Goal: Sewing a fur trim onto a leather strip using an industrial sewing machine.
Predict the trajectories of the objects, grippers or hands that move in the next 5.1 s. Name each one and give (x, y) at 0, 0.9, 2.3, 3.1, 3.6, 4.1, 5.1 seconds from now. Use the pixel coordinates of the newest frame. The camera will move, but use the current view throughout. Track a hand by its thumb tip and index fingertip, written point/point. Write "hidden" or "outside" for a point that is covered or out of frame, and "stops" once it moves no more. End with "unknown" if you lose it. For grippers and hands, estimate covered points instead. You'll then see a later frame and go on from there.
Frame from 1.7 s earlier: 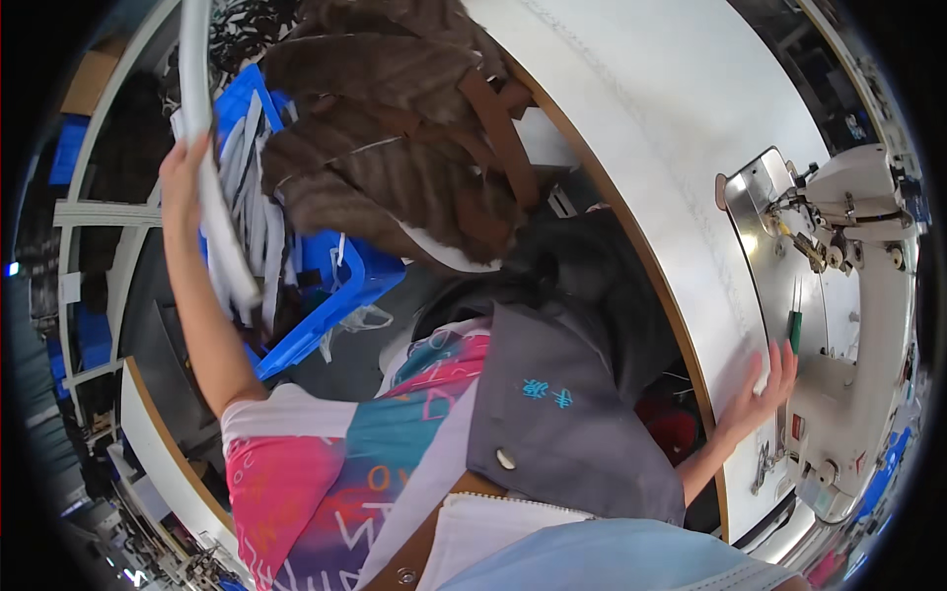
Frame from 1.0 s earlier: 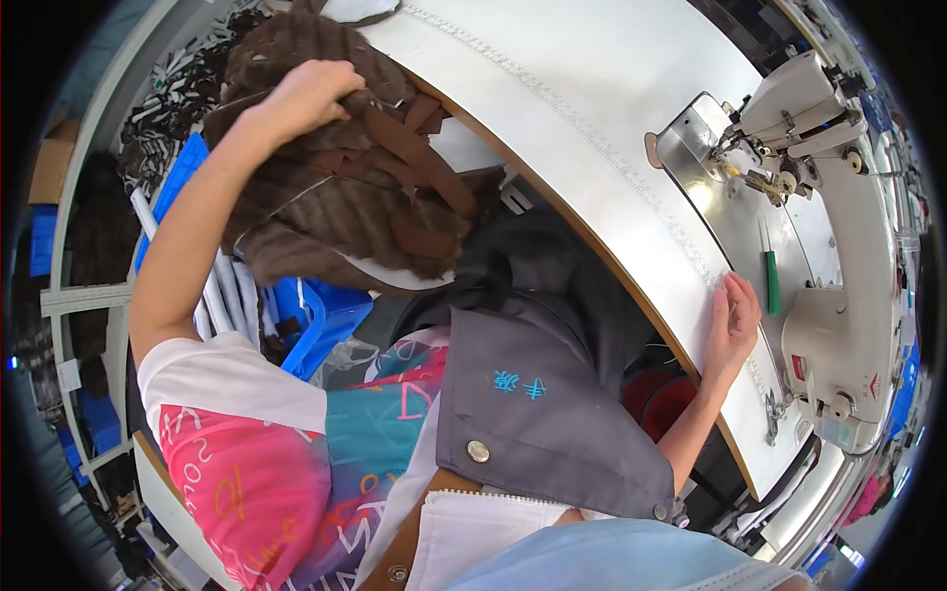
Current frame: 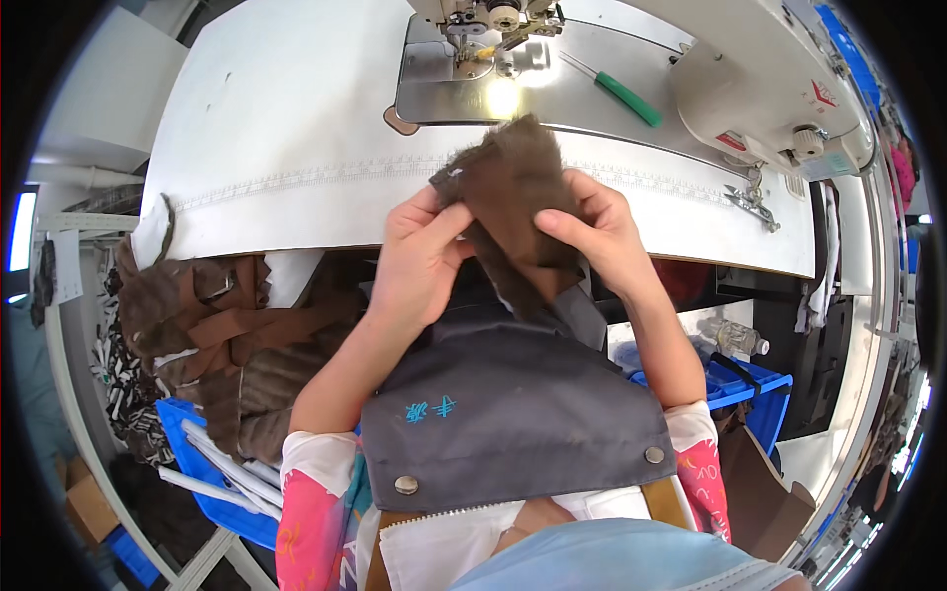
brown fur piece with white backing and leather strip: (518, 214) (489, 214) (474, 253) (470, 263) (466, 267) (464, 270) (461, 280)
left hand: (462, 197)/(482, 169) (474, 171)/(494, 178) (425, 241)/(475, 217) (443, 252)/(441, 232) (442, 258)/(424, 257) (446, 253)/(436, 245) (445, 257)/(432, 242)
right hand: (546, 209)/(541, 169) (530, 268)/(520, 257) (475, 248)/(493, 233) (475, 262)/(493, 256) stops

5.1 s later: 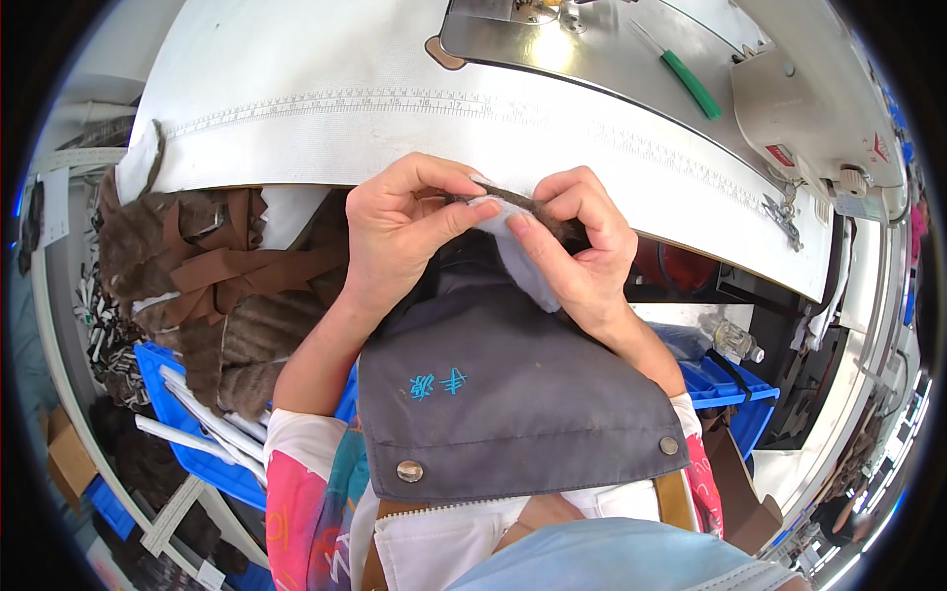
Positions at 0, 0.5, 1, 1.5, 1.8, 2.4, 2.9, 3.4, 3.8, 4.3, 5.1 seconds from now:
brown fur piece with white backing and leather strip: (515, 241) (516, 231) (503, 159) (514, 144) (511, 147) (510, 137) (507, 142) (511, 138) (516, 135) (510, 161) (490, 179)
left hand: (484, 209)/(473, 189) (478, 176)/(478, 134) (510, 27)/(528, 14) (482, 21)/outside (465, 42)/(504, 16) (475, 16)/(508, 5) (485, 10)/(507, 4) (490, 7)/outside (475, 23)/(473, 13) (492, 215)/(502, 226) (482, 222)/(491, 213)
right hand: (514, 223)/(542, 223) (513, 201)/(524, 189) (531, 69)/(499, 43) (529, 73)/(515, 51) (528, 68)/(521, 51) (532, 59)/(523, 41) (534, 46)/(532, 35) (537, 40)/(535, 35) (550, 31)/(548, 30) (512, 260)/(480, 312) (559, 38)/(536, 70)

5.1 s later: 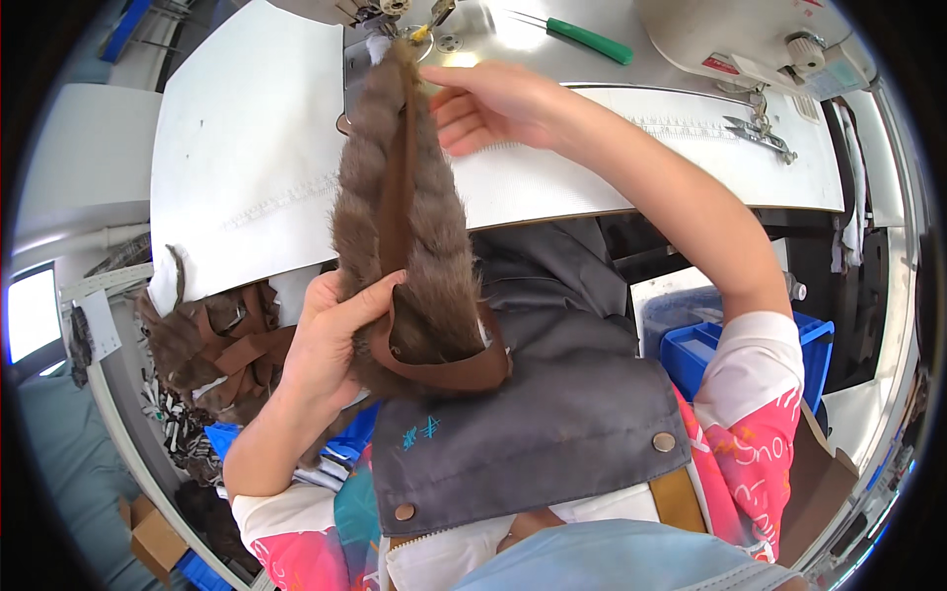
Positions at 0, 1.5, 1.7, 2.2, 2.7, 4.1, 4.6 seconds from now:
brown fur piece with white backing and leather strip: (407, 229) (421, 225) (425, 218) (425, 208) (425, 212) (422, 186) (413, 192)
green-handled two-prong tool: (582, 37) (582, 37) (582, 37) (478, 108) (430, 114) (485, 111) (430, 120)
left hand: (390, 274)/(405, 261) (405, 130)/(396, 91) (412, 143)/(411, 103) (409, 148)/(406, 104) (409, 150)/(406, 104) (409, 116)/(405, 88) (399, 118)/(405, 92)
right hand: (428, 72)/(430, 107) (430, 268)/(426, 276) (451, 283)/(464, 284) (486, 131)/(507, 114) (440, 139)/(440, 97) (495, 138)/(485, 93) (440, 146)/(447, 107)

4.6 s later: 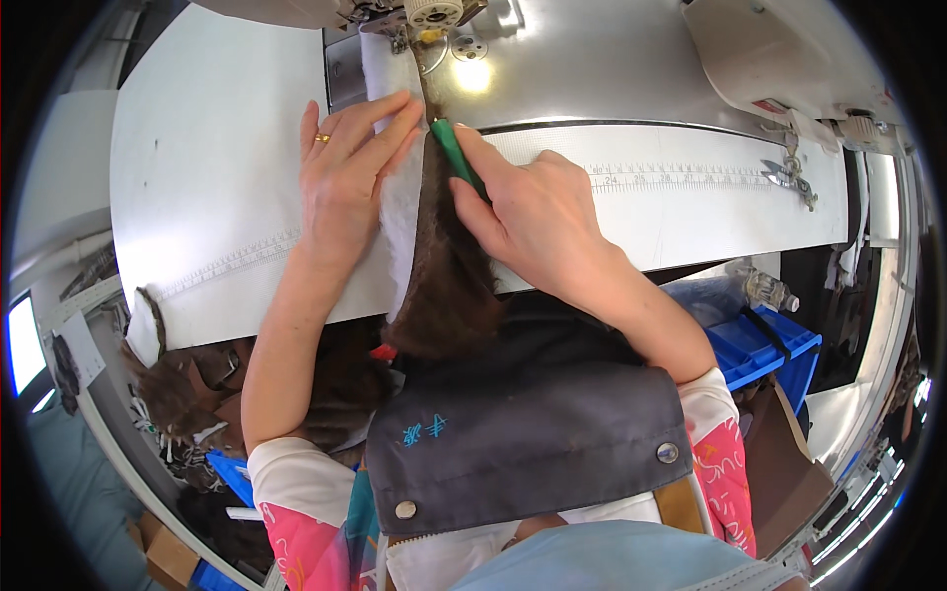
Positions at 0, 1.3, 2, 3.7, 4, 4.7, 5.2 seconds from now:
brown fur piece with white backing and leather strip: (429, 236) (426, 225) (426, 223) (432, 234) (427, 262) (449, 260) (448, 255)
green-handled two-prong tool: (451, 149) (464, 186) (511, 220) (502, 295) (470, 277) (472, 154) (517, 212)
left hand: (407, 139)/(417, 107) (418, 151)/(423, 116) (420, 243)/(402, 214) (438, 317)/(407, 260) (373, 176)/(355, 124) (428, 188)/(421, 134) (420, 196)/(418, 139)
right hand: (464, 184)/(472, 132) (493, 217)/(465, 159) (539, 246)/(524, 210) (516, 307)/(475, 259) (523, 310)/(479, 257) (483, 183)/(475, 121) (532, 231)/(502, 174)

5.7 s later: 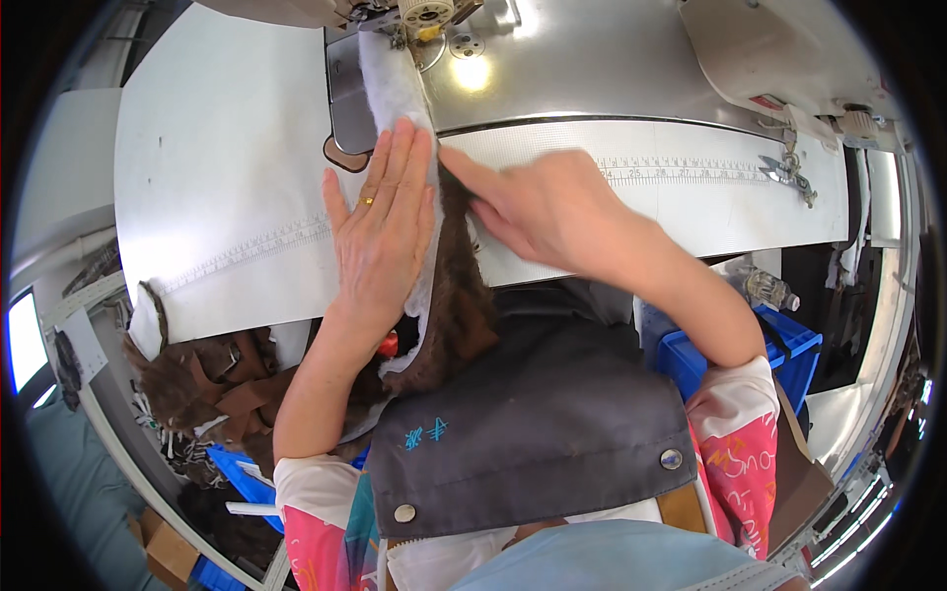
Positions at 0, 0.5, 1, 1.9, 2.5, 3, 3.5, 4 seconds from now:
brown fur piece with white backing and leather strip: (447, 251) (447, 231) (436, 231) (456, 232) stops
green-handled two-prong tool: (492, 197) (472, 188) (505, 163) (450, 95) (486, 95) (471, 72) (481, 63) (500, 79)
left hand: (420, 190)/(421, 136) (418, 156)/(423, 102) (410, 137)/(411, 101) (435, 183)/(435, 139) stops
right hand: (485, 201)/(461, 149) (494, 203)/(462, 150) (512, 192)/(503, 132) (472, 124)/(440, 78) (491, 107)/(474, 71) (481, 79)/(459, 42) (493, 85)/(475, 52) (505, 95)/(481, 54)

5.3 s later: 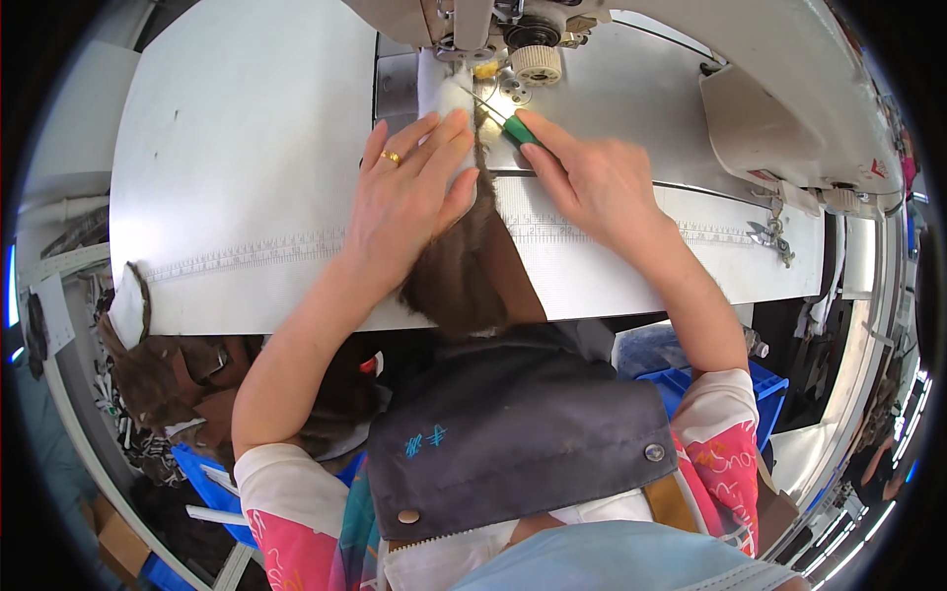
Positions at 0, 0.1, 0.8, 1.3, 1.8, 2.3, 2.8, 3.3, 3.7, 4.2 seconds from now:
brown fur piece with white backing and leather strip: (466, 236) (462, 232) (459, 223) (460, 231) (470, 216) (494, 213) (490, 210) (491, 201) (455, 216) (475, 217)
green-handled two-prong tool: (519, 133) (517, 127) (506, 150) (564, 227) (510, 155) (517, 150) (507, 147) (507, 147) (512, 161) (512, 129)
left hand: (463, 174)/(464, 134) (459, 161)/(466, 121) (450, 162)/(456, 127) (456, 174)/(460, 130) (426, 90)/(406, 58) (449, 77)/(425, 62) (451, 93)/(435, 66) (428, 69)/(404, 70) (450, 148)/(438, 114) (460, 156)/(453, 119)
right hand: (530, 152)/(524, 121) (530, 147)/(526, 117) (512, 174)/(514, 144) (579, 247)/(561, 204) (523, 173)/(505, 134) (528, 168)/(516, 134) (520, 167)/(508, 136) (522, 170)/(509, 137) (527, 186)/(522, 149) (526, 147)/(529, 132)

